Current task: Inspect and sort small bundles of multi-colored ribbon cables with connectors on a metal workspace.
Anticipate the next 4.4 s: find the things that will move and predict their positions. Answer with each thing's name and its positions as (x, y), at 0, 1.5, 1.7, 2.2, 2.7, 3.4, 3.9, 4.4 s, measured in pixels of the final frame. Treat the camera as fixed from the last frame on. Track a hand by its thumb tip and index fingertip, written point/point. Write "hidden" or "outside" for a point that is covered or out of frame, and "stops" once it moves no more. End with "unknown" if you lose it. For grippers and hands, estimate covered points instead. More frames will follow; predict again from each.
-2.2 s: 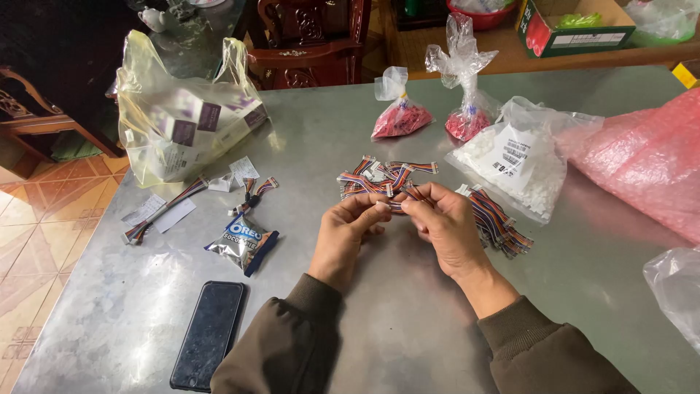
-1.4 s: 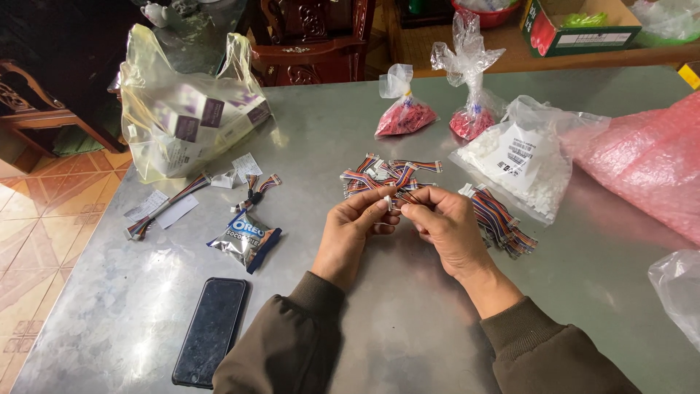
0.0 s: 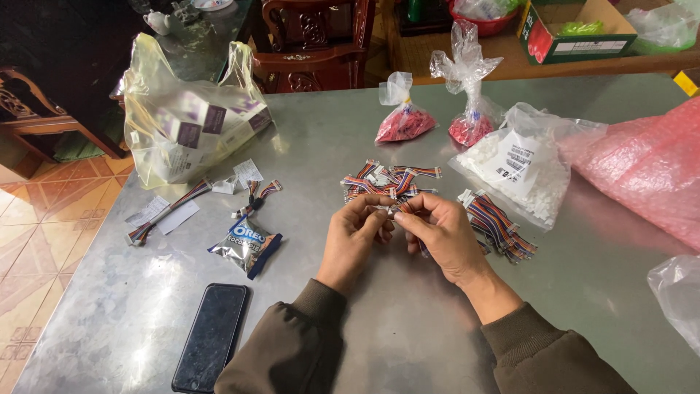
right hand: (395, 215)/(397, 217) (395, 219)/(400, 216) (399, 218)/(402, 216) (399, 216)/(404, 214) (402, 222)/(408, 218) (394, 225)/(397, 218) (402, 220)/(409, 218) (405, 223)/(413, 221)

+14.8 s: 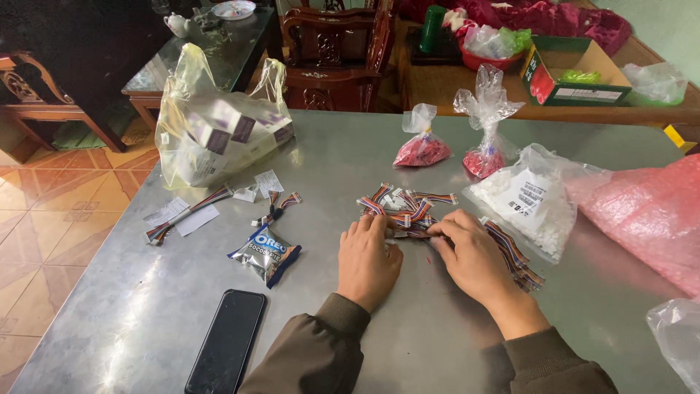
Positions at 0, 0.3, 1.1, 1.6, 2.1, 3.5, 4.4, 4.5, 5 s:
multi-colored ribbon cable with white connectors: (410, 233) (423, 248) (423, 248) (423, 248) (423, 248) hidden hidden hidden hidden
multi-colored ribbon cable with loose wire ends: hidden (427, 212) (426, 215) (443, 220) (437, 218) (429, 231) stops
small white connector housing: hidden hidden hidden hidden (401, 233) (411, 227) stops
left hand: (392, 253)/(391, 231) (394, 248)/(393, 225) (413, 233)/(411, 235) (408, 251)/(396, 243) (405, 237)/(405, 231) (409, 229)/(415, 218) (415, 230)/(417, 227) (418, 229)/(420, 228) (413, 236)/(419, 219)
right hand: (436, 239)/(430, 233) (443, 222)/(440, 219) (422, 230)/(425, 237) (433, 218)/(433, 220) (431, 224)/(431, 221) (420, 242)/(424, 237) (421, 235)/(424, 236) (422, 233)/(426, 231) (426, 238)/(435, 238)

